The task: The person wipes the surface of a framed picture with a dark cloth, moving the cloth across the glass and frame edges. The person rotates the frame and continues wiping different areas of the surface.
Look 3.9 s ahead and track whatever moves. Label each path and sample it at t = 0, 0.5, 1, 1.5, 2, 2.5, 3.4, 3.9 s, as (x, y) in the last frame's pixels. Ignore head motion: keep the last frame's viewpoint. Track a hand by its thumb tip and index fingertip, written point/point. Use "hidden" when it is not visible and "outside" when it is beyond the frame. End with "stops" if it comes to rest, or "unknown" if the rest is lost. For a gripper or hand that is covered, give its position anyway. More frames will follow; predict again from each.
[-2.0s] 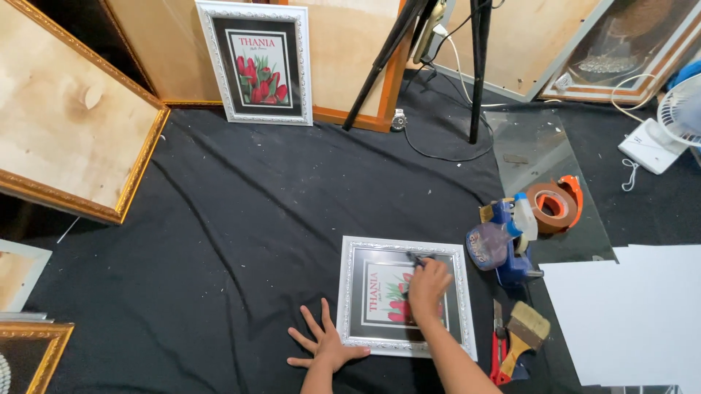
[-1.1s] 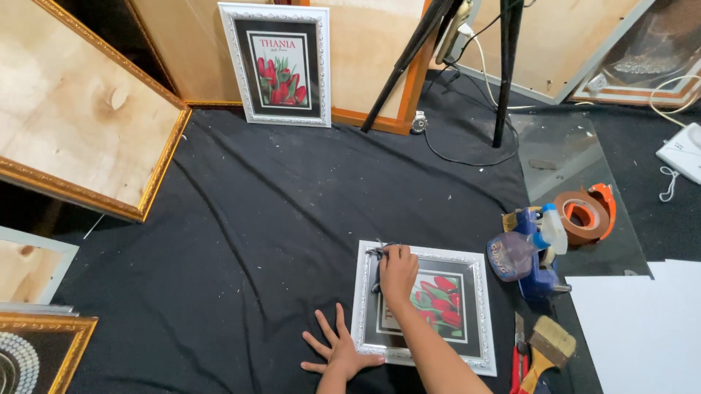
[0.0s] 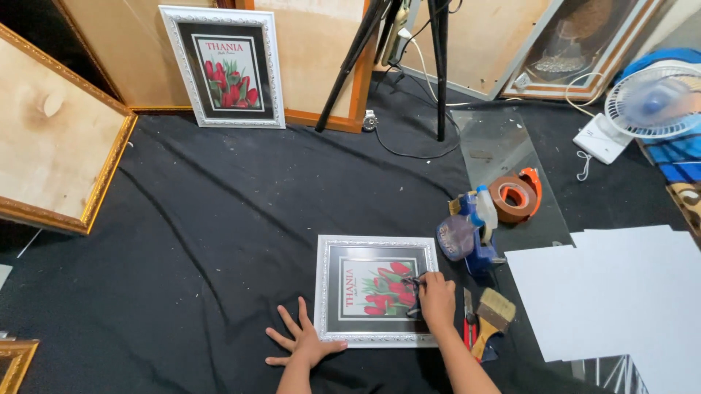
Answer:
dark wiping cloth: (414, 287) (418, 328) (409, 257) (399, 290) (388, 288) (378, 266) (365, 247) (343, 327)
right hand: (423, 287)/(423, 283) (427, 331)/(424, 328) (413, 258)/(412, 251) (405, 299)/(401, 294) (399, 291)/(394, 286) (385, 268)/(382, 265) (371, 249)/(371, 245) (350, 334)/(349, 331)

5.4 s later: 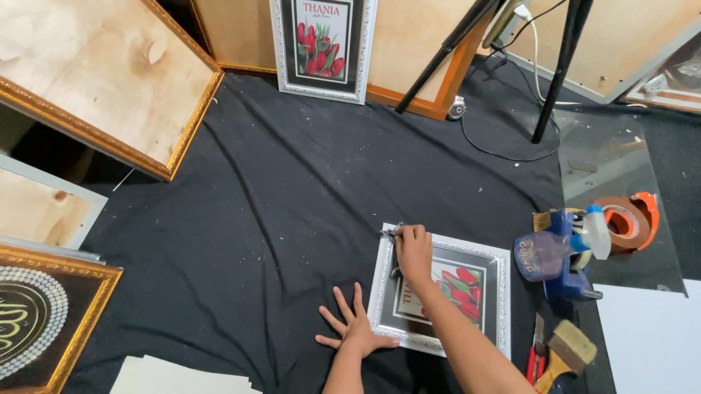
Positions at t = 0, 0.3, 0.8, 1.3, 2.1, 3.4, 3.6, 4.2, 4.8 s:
dark wiping cloth: (393, 234) (388, 273) (370, 291) (368, 302) (376, 247) (381, 232) (396, 232) (492, 253) (490, 334)
right hand: (399, 237)/(399, 233) (387, 284)/(387, 276) (380, 295)/(373, 287) (371, 313)/(373, 308) (384, 244)/(384, 239) (391, 233)/(384, 225) (402, 234)/(399, 230) (498, 262)/(498, 249) (494, 357)/(499, 337)

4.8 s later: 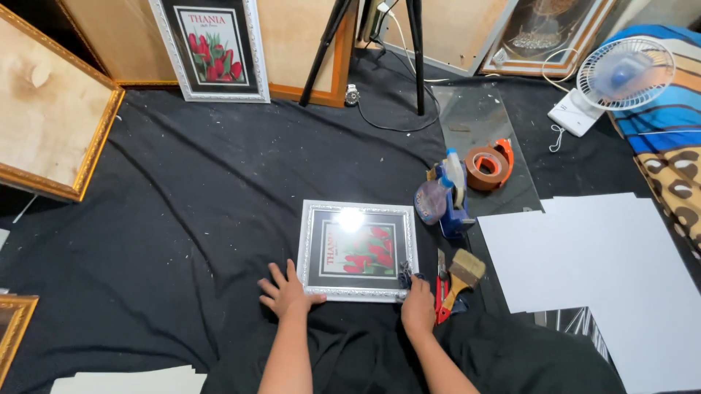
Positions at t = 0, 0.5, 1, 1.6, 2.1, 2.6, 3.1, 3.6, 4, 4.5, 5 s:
white framed tulip picture: (358, 250) (357, 252) (358, 249) (355, 252) (354, 248) (354, 249) (354, 250) (350, 244) (345, 241) stops
dark wiping cloth: (406, 275) (404, 281) (408, 277) (314, 297) (317, 292) (393, 289) (328, 291) (291, 260) (292, 222) (297, 259) (297, 184)
left hand: (325, 298)/(286, 261) (306, 285)/(295, 286) (300, 267)/(303, 272) (290, 278)/(315, 277) (282, 270)/(315, 264) (287, 272)/(312, 263) (270, 269)/(316, 260) (262, 269)/(308, 253) (259, 265)/(305, 238) (261, 266)/(306, 241) (298, 252)/(306, 240)
right hand: (412, 292)/(414, 276) (411, 306)/(412, 282) (415, 290)/(418, 276) (326, 319)/(312, 305) (321, 309)/(312, 296) (396, 294)/(395, 286) (334, 308)/(331, 292) (299, 270)/(295, 255) (298, 223)/(294, 216) (301, 271)/(294, 255) (303, 178)/(294, 172)

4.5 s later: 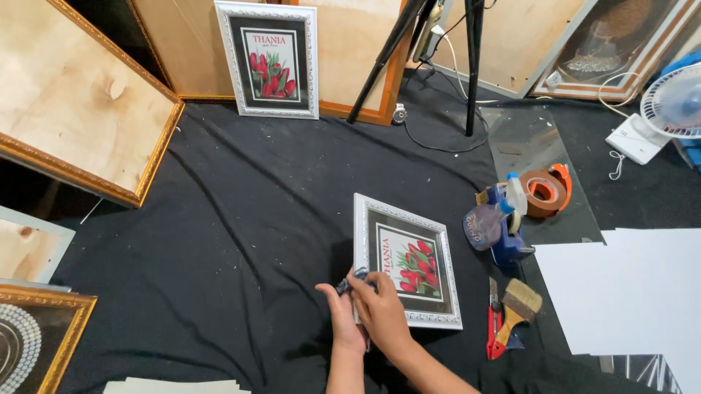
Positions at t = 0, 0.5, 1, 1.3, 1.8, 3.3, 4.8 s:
dark wiping cloth: (353, 281) (352, 203) (376, 202) (419, 218) (443, 254) (367, 302) (363, 267)
left hand: (318, 286)/(360, 262) (354, 274)/(358, 260) (351, 270)/(351, 264) (350, 266)/(353, 258) (347, 266)/(352, 258) (329, 280)/(361, 264) (344, 273)/(350, 265)
right hand: (356, 294)/(350, 277) (358, 198)/(350, 191) (381, 207)/(377, 201) (426, 220)/(422, 218) (450, 253)/(449, 244) (372, 293)/(366, 276) (367, 282)/(364, 263)

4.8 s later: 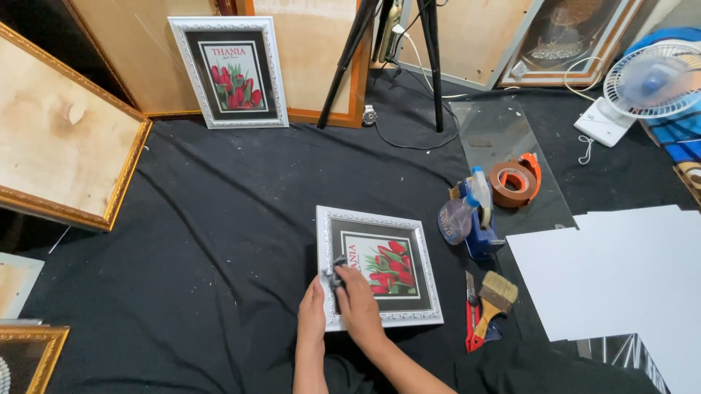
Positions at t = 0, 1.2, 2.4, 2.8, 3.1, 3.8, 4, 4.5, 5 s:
white framed tulip picture: (377, 267) (368, 267) (368, 264) (369, 265) (369, 267) stops
dark wiping cloth: (335, 274) (409, 235) (358, 222) (410, 227) (411, 269) (389, 229) (382, 273) (372, 229) (347, 301)
left hand: (316, 281)/(324, 272) (307, 275)/(311, 275) (310, 272)/(313, 274) (309, 272)/(313, 273) (307, 277)/(308, 275) stops
right hand: (340, 289)/(337, 270) (409, 241)/(414, 234) (367, 236)/(362, 220) (414, 235)/(412, 227) (420, 279)/(414, 269) (398, 238)/(392, 227) (391, 289)/(383, 277) (382, 239)/(374, 228) (360, 312)/(349, 300)

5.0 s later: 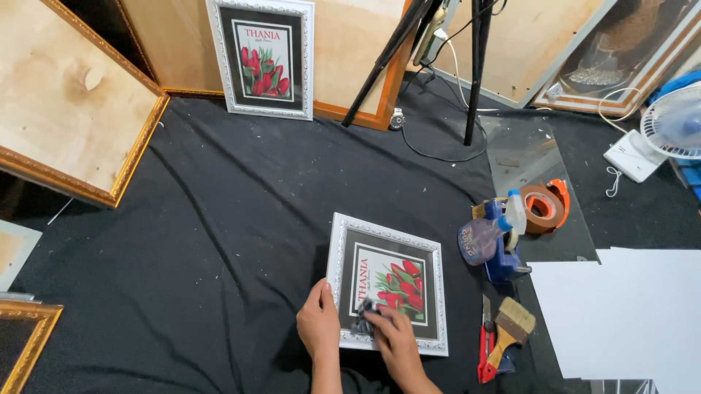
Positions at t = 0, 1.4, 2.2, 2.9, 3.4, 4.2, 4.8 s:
dark wiping cloth: (365, 315) (347, 313) (435, 250) (439, 274) (353, 290) (365, 324) (335, 314)
right hand: (377, 328)/(366, 314) (353, 334)/(345, 315) (437, 261)/(437, 248) (435, 287)/(439, 272) (360, 310)/(355, 284) (378, 339)/(364, 330) (342, 337)/(333, 324)

